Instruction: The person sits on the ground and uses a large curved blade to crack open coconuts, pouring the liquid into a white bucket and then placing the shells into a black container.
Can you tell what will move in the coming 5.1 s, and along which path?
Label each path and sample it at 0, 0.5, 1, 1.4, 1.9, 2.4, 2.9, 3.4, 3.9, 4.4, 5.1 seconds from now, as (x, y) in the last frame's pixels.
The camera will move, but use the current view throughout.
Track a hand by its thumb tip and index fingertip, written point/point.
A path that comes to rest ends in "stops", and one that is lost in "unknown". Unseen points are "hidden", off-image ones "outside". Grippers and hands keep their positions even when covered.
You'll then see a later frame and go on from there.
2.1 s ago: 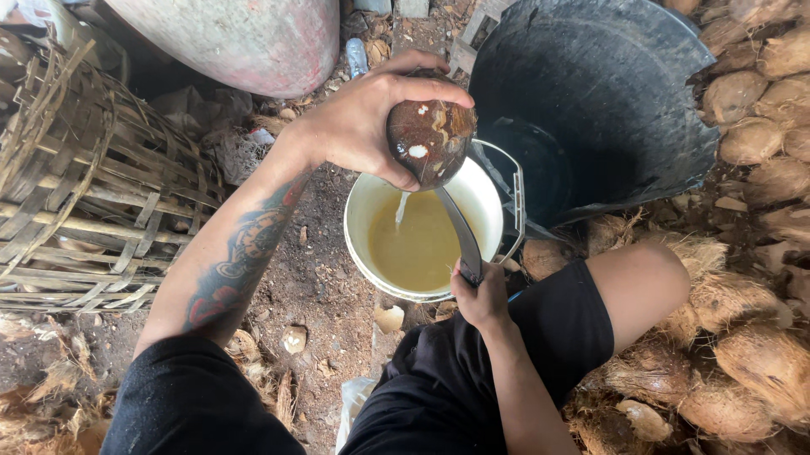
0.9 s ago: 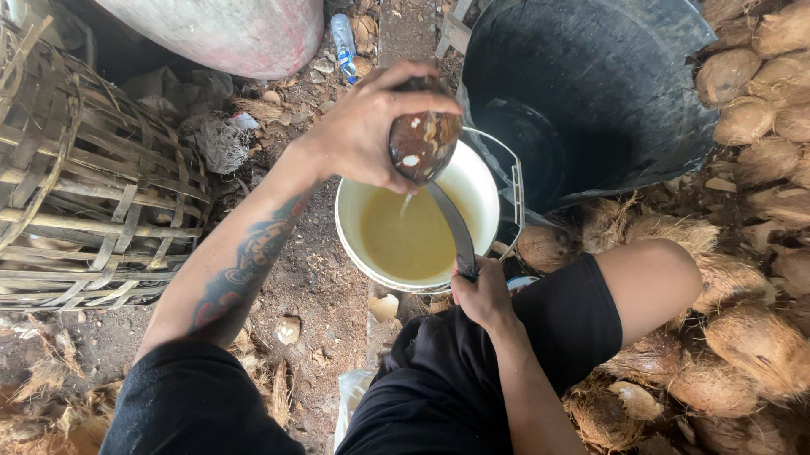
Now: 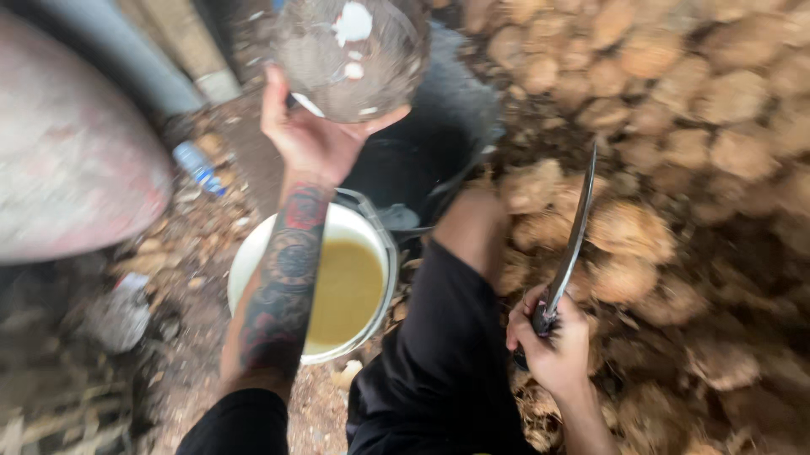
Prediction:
dark brown coconut with white spots: (351, 53) (578, 294) (565, 311) (562, 313) (562, 326) (555, 324) (569, 303) (560, 308) (551, 318) (557, 301) (544, 311)
large curved blade: (570, 253) (652, 412) (581, 417) outside (722, 447) (598, 399) (777, 452) (612, 421) (591, 419) (580, 421) (609, 404)
left hand: (275, 70)/(345, 39) (562, 249)/(587, 272) (568, 276)/(568, 294) (557, 279)/(568, 297) (560, 288)/(571, 316) (553, 286)/(563, 302) (549, 261)/(575, 270) (559, 264)/(575, 278) (561, 269)/(570, 288) (551, 265)/(566, 282) (545, 274)/(554, 289)
right hand: (514, 313)/(526, 316) (600, 438)/(609, 441) (562, 428)/(558, 428) outside outside (565, 435)/outside outside (582, 450)/outside (564, 438)/outside (553, 424)/(547, 448) (575, 433)/(571, 453)

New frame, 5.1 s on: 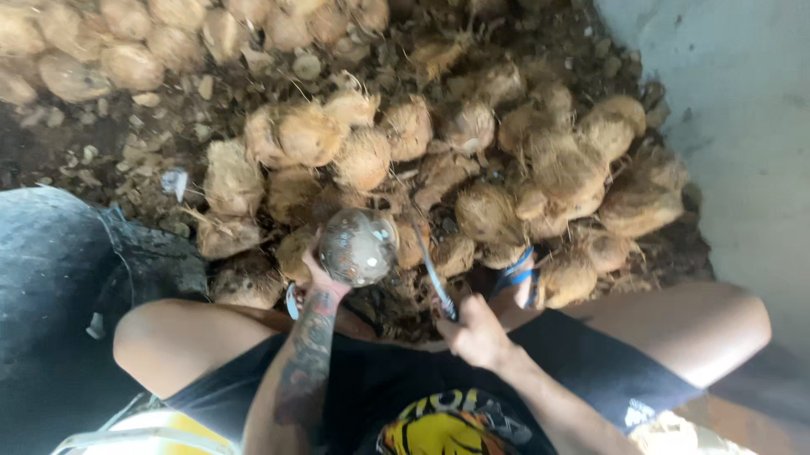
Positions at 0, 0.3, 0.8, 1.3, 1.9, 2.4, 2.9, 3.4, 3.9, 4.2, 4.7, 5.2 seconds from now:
dark brown coconut with white spots: (356, 246) (360, 244) (362, 267) (352, 238) (346, 231) (353, 228) (353, 227) (354, 228) (347, 223) (351, 224) (363, 243) (357, 241)
large curved blade: (434, 276) (564, 361) (536, 256) (442, 268) (428, 259) (409, 262) (424, 284) (391, 279) (413, 279) (397, 273) (443, 258) (420, 272)
left hand: (320, 227)/(344, 222) (325, 228)/(354, 222) (325, 236)/(355, 234) (311, 223)/(333, 217) (299, 215)/(327, 203) (315, 217)/(337, 213) (312, 221)/(335, 214) (317, 221)/(334, 213) (303, 221)/(325, 209) (309, 222)/(331, 211) (321, 224)/(357, 215) (319, 225)/(347, 220)
right hand: (436, 324)/(447, 339) (444, 332)/(445, 341) (465, 327)/(469, 341) (439, 328)/(448, 327) (427, 308)/(443, 305) (421, 312)/(427, 304) (417, 317)/(420, 303) (421, 321)/(416, 304) (410, 319)/(416, 326) (407, 315)/(410, 306) (437, 302)/(442, 303) (424, 317)/(432, 313)

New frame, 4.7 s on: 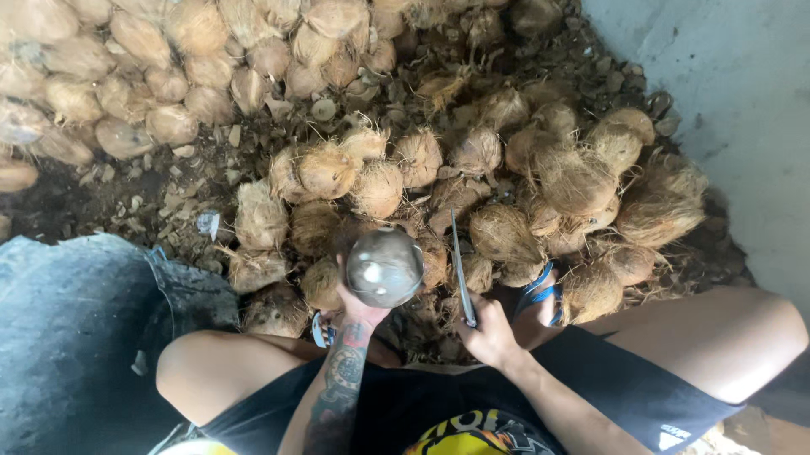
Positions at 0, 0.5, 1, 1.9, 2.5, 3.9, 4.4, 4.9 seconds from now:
dark brown coconut with white spots: (383, 268) (378, 267) (388, 268) (373, 256) (366, 265) (165, 371) (211, 343) (210, 338)
large curved blade: (461, 276) (441, 291) (455, 275) (416, 291) (432, 200) hidden hidden (431, 205)
left hand: (343, 253)/(376, 242) (341, 255)/(367, 248) (363, 251)/(381, 251) (338, 254)/(363, 245) (334, 257)/(352, 252) (184, 335)/(181, 347) (216, 335)/(212, 340) (70, 331)/(72, 322)
right hand: (459, 319)/(464, 319) (449, 336)/(457, 332) (470, 327)/(472, 323) (444, 331)/(440, 319) (437, 240)/(447, 220) (211, 292)/(222, 292) (203, 292)/(211, 290) (152, 206)/(145, 205)

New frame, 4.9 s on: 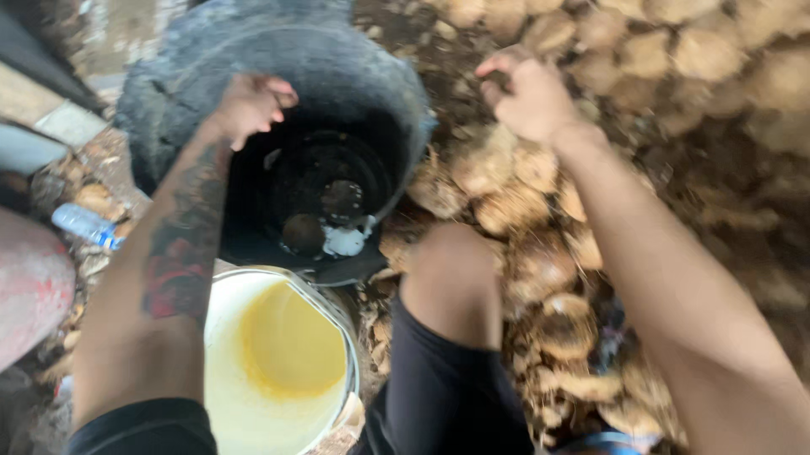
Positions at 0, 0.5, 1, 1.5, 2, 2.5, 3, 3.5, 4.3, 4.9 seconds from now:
hairy reddish-brown coconut: (402, 246) (405, 240) (408, 234) (411, 234) (461, 223) (704, 171) (638, 321) (574, 362) (562, 330) (562, 282)
left hand: (289, 101)/(293, 94) (466, 206)/(446, 211) (425, 220)/(373, 243) (418, 220)/(375, 236) (460, 204)/(417, 226) (731, 121)/(688, 94) (599, 248)/(597, 256) (560, 320)/(558, 306) (546, 286)/(554, 295) (556, 273)/(570, 284)
right hand: (486, 88)/(476, 78) (702, 263)/(687, 258) (680, 280)/(666, 277) (641, 291)/(633, 286) (649, 300)/(641, 293) outside/(791, 263) (715, 392)/(694, 346) (617, 364)/(612, 345) (799, 347)/(798, 346) (624, 370)/(666, 354)

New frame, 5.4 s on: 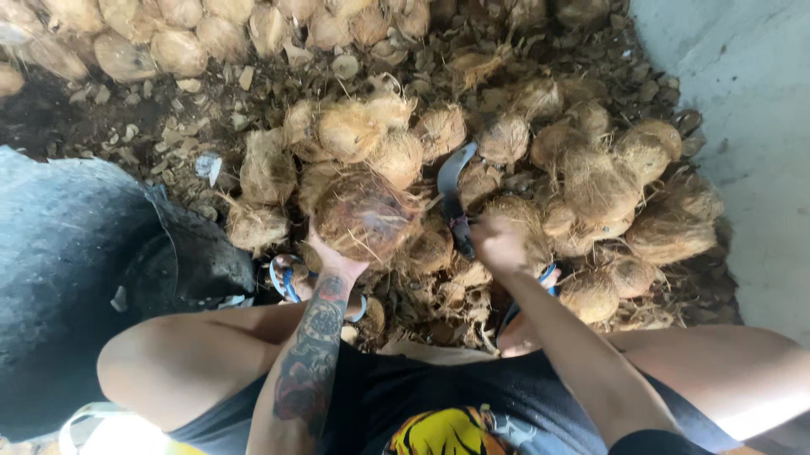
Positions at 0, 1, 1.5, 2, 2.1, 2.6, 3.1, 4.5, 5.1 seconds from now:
large curved blade: (451, 192) (650, 340) (605, 383) (472, 309) (509, 304) (475, 285) (449, 274) (607, 383) (467, 285)
hairy reddish-brown coconut: (362, 217) (390, 244) (391, 237) (399, 248) (395, 240) (399, 250) (379, 235) (401, 255) (393, 242)
left hand: (328, 207)/(361, 204) (371, 243)/(370, 229) (360, 228)/(382, 225) (383, 270)/(360, 234) (370, 247)/(364, 232) (364, 228)/(387, 225) (347, 215)/(373, 210) (367, 233)/(393, 234) (358, 229)/(385, 229)
right hand: (480, 229)/(478, 228) (493, 315)/(493, 320) (493, 334)/(489, 338) (467, 366)/(474, 383) (487, 365)/(487, 397) (464, 325)/(473, 342) (466, 340)/(476, 343) (486, 333)/(486, 343) (469, 322)/(470, 330)

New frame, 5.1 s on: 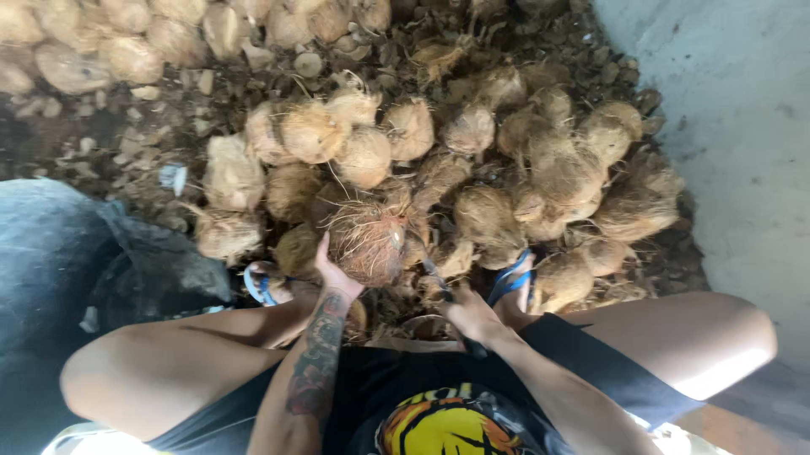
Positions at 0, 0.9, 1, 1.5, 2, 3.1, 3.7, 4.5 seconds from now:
large curved blade: (439, 281) (590, 400) (410, 271) (411, 269) (414, 271) (535, 266) (593, 361) (450, 284)
left hand: (330, 233)/(359, 230) (321, 229)/(344, 222) (322, 231)/(345, 224) (324, 232)/(345, 228) (328, 229)/(356, 226) (310, 240)/(346, 223) (311, 231)/(340, 226) (305, 224)/(339, 222)
right hand: (446, 315)/(449, 323) (442, 328)/(443, 329) (436, 308)/(440, 307) (418, 311)/(421, 292) (440, 310)/(450, 310) (450, 336)/(467, 341) (448, 332)/(458, 321) (444, 318)/(450, 308)

